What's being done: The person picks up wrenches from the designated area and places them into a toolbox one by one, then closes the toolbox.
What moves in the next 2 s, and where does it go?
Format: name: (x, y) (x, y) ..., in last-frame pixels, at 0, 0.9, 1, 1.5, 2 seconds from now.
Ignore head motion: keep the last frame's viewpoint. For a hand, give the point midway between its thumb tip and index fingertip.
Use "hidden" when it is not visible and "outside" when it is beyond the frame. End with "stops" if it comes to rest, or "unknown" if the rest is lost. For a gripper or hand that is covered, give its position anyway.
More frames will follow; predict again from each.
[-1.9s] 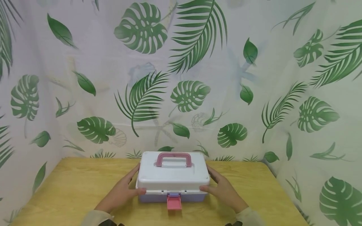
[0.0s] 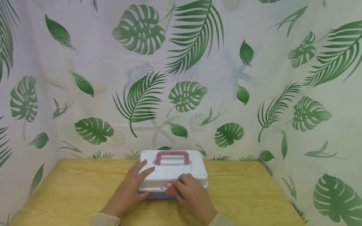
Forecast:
left hand: (161, 174) (161, 170) (161, 171) (157, 171) (147, 162)
right hand: (180, 181) (177, 182) (176, 185) (177, 185) (204, 166)

